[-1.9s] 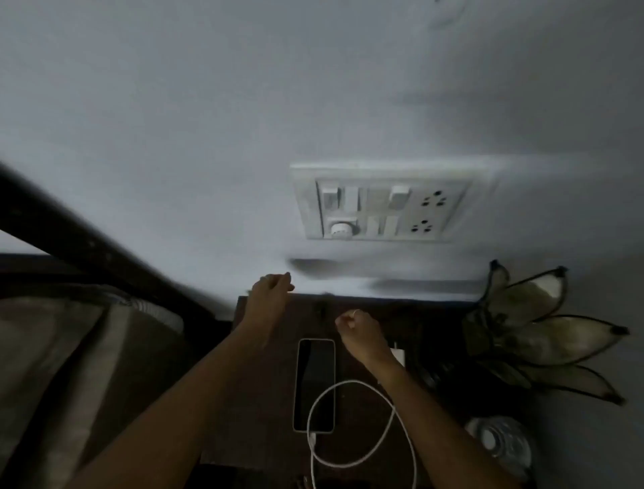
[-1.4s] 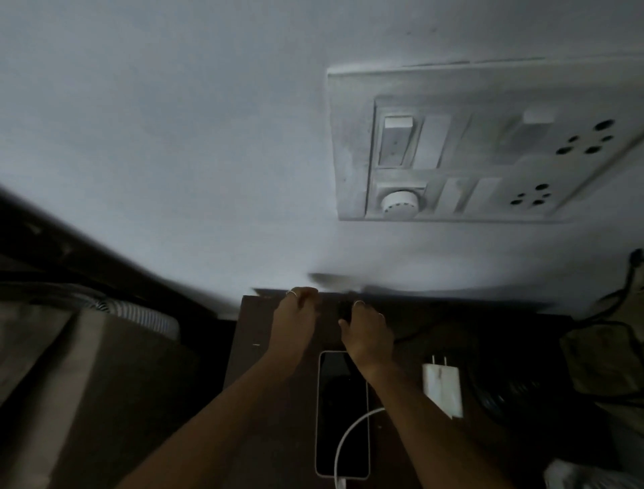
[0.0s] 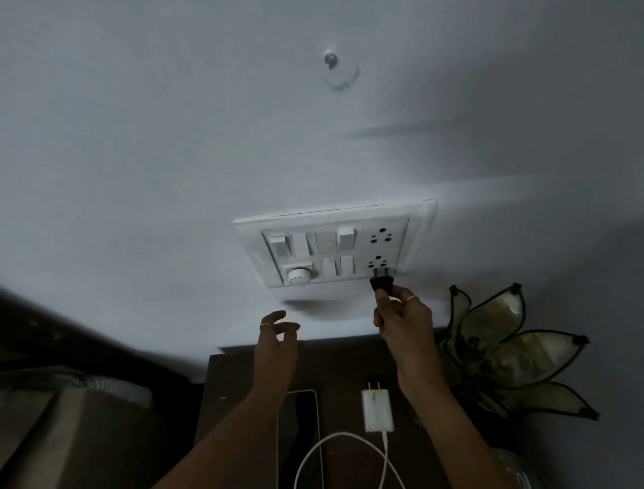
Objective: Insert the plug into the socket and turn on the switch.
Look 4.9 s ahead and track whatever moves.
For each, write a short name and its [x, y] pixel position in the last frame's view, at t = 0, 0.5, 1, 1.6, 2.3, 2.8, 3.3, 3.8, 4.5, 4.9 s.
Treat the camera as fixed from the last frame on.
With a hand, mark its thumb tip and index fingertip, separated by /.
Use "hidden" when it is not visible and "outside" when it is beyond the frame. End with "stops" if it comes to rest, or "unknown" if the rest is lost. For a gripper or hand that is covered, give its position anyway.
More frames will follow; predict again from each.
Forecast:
black two-pin plug: [381, 283] [378, 282] [379, 282] [379, 280] [379, 274] stops
left hand: [290, 326]/[287, 313] [289, 328]/[286, 316] [286, 332]/[283, 319] [287, 338]/[287, 324] [284, 324]/[283, 313] [297, 331]/[296, 316] [298, 337]/[296, 324] [304, 352]/[306, 339] [288, 358]/[292, 348] [271, 356]/[271, 342]
right hand: [377, 289]/[371, 283] [375, 289]/[370, 283] [378, 289]/[371, 290] [378, 285]/[368, 290] [375, 282]/[366, 284] [379, 276]/[372, 277] [378, 276]/[367, 276] [378, 272]/[365, 287] [381, 271]/[372, 281] [333, 286]/[331, 273]

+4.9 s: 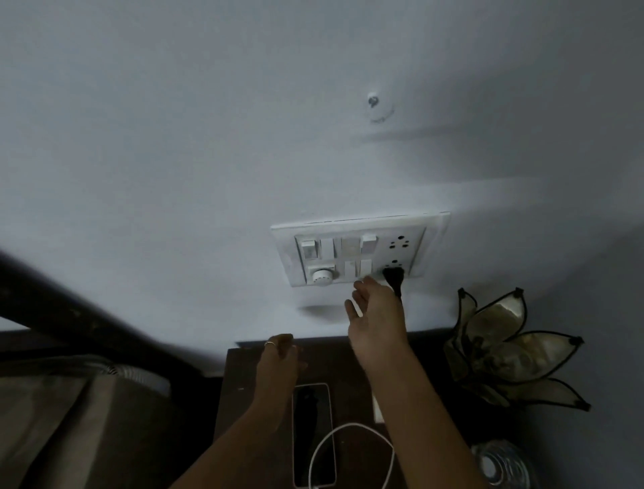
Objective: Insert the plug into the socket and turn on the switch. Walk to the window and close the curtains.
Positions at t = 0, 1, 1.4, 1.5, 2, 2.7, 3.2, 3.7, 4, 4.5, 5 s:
left hand: [292, 349]/[292, 337] [238, 285]/[243, 277] unknown
right hand: [354, 286]/[351, 275] [313, 273]/[309, 270] [277, 252]/[274, 239] unknown

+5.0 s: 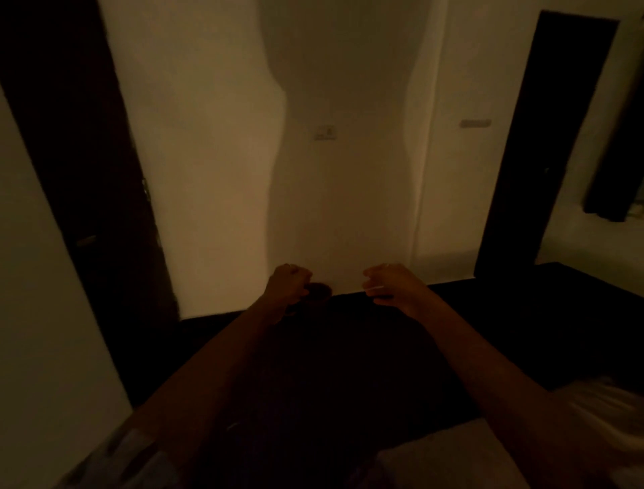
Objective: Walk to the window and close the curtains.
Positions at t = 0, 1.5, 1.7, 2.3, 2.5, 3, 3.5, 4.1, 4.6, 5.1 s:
dark blue curtain panel: [622, 151] [622, 151] [622, 151] [622, 151] [622, 151] [622, 151] [622, 151] [622, 151] [622, 151] outside
left hand: [310, 272]/[311, 276] [469, 176]/[469, 179] [494, 170]/[493, 174] [563, 162]/[566, 170] [582, 160]/[584, 166] [603, 154]/[603, 157] [628, 156]/[628, 160] outside outside outside
right hand: [367, 273]/[363, 276] [493, 187]/[495, 190] [518, 182]/[518, 185] [592, 175]/[593, 176] [613, 169]/[614, 171] [628, 164]/[632, 166] outside outside outside outside

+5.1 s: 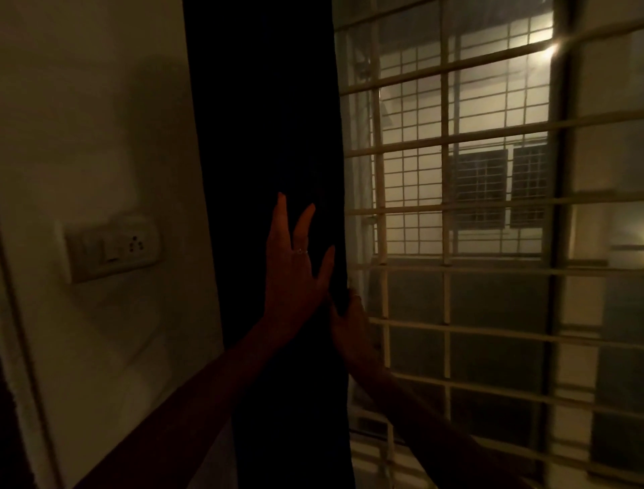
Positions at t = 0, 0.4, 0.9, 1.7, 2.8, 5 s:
dark blue curtain panel: [272, 181] [308, 212] [443, 201] [567, 173] outside [396, 226]
left hand: [334, 243]/[309, 202] [390, 170]/[345, 131] outside outside outside outside
right hand: [327, 294]/[331, 287] [456, 270]/[434, 281] outside outside outside outside

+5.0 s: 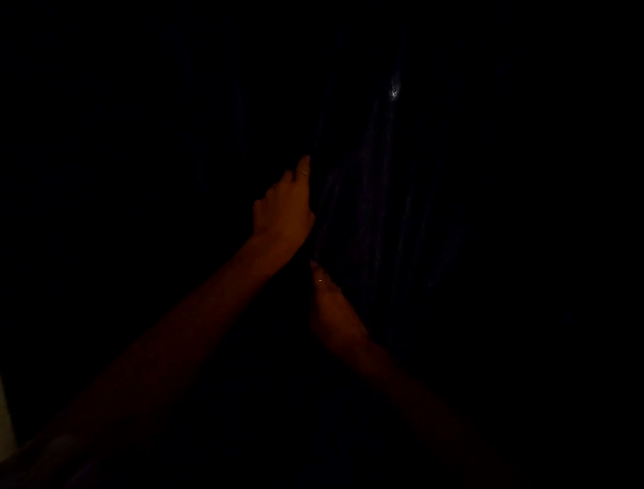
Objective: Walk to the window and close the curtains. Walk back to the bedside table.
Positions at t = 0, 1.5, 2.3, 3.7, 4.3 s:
dark blue curtain panel: [453, 232] outside hidden hidden hidden

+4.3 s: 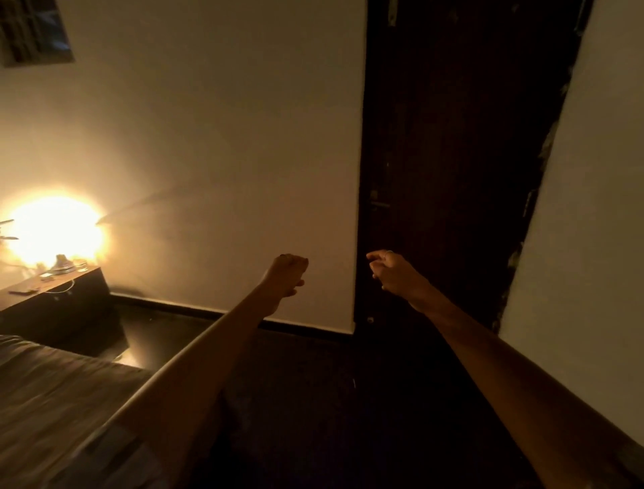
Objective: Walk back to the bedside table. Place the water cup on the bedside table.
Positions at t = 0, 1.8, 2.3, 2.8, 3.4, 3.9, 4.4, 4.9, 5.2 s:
left hand: [307, 260]/[307, 266] [178, 191]/[183, 191] unknown
right hand: [375, 261]/[368, 255] [207, 188]/[203, 188] [154, 187]/[150, 188] [106, 184]/[102, 185] [57, 185]/[52, 185] [32, 198]/[29, 199] [49, 232]/[49, 235] [73, 256]/[72, 253] [78, 261]/[74, 258]

